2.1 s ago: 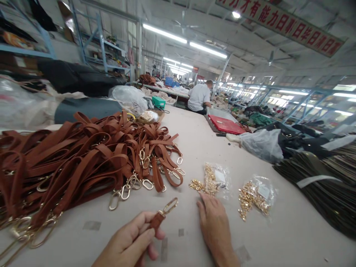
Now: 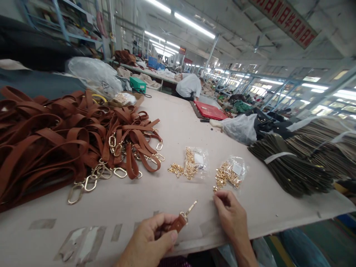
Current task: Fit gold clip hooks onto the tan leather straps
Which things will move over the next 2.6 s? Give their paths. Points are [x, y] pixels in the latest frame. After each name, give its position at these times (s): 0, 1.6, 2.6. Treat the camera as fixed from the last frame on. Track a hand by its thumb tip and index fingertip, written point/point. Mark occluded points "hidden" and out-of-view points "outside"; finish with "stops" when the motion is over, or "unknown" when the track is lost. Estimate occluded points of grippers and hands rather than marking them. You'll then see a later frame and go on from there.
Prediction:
left hand: [181, 232]/[184, 226] [172, 218]/[181, 207] [133, 157]/[133, 152]

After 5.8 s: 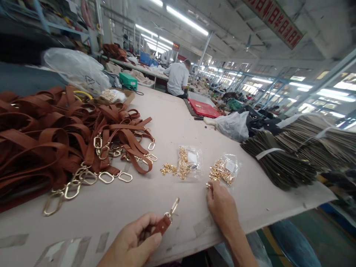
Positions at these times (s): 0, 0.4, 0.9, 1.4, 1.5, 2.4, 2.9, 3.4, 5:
tan leather strap with gold hook: [163, 225] [158, 231] [158, 229] [160, 231] [163, 232] outside hidden hidden hidden
tan leather strap with gold hook: [113, 171] [113, 171] [113, 171] [113, 171] [113, 171] [113, 171] [110, 173] [112, 181] [160, 229]
left hand: [167, 233]/[169, 231] [159, 235]/[163, 240] [158, 231]/[165, 233] [160, 235]/[169, 235] [162, 239]/[171, 238] unknown
right hand: [212, 189]/[208, 185] [217, 193]/[213, 196] [171, 242]/[164, 245] [167, 236]/[165, 235] [168, 234]/[174, 226] outside/[262, 256] unknown

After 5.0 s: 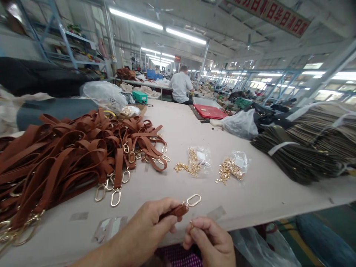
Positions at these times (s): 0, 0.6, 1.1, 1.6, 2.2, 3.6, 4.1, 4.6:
tan leather strap with gold hook: [178, 212] [184, 225] [189, 218] [184, 208] [184, 211] [278, 265] hidden hidden
tan leather strap with gold hook: [118, 177] [118, 177] [118, 177] [118, 177] [118, 177] [118, 177] [130, 175] [146, 174]
left hand: [177, 220]/[186, 221] [185, 232]/[193, 240] unknown
right hand: [194, 230]/[192, 229] [189, 232]/[188, 235] [198, 211]/[201, 215] [219, 179]/[213, 180] [191, 214]/[188, 219] [290, 243]/[286, 245] [271, 223]/[275, 222] [192, 181]/[191, 174]

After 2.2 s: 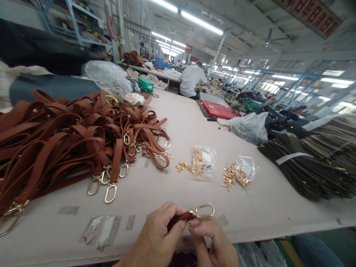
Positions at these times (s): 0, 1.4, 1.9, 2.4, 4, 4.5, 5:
tan leather strap with gold hook: [184, 217] outside hidden hidden hidden hidden hidden
tan leather strap with gold hook: [115, 169] [115, 169] [129, 171] [147, 174] [180, 232] [188, 225] [184, 205]
right hand: [195, 227]/[192, 236] [297, 266]/[290, 266] [279, 243]/[282, 241] [195, 184]/[195, 176] [188, 240]/[186, 240] [192, 225]/[198, 231] [225, 183]/[220, 180]

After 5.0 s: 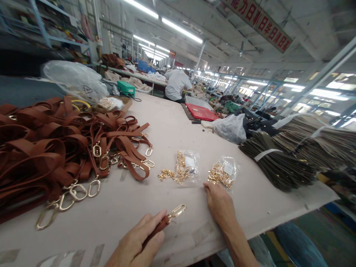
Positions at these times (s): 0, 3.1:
left hand: [161, 233]/[169, 215] [126, 209]/[127, 198]
right hand: [208, 188]/[203, 186] [177, 195]/[177, 185]

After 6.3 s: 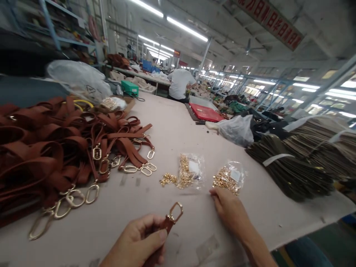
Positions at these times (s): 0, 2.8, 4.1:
right hand: [214, 196]/[208, 194] [168, 219]/[166, 206] [175, 251]/[172, 256]

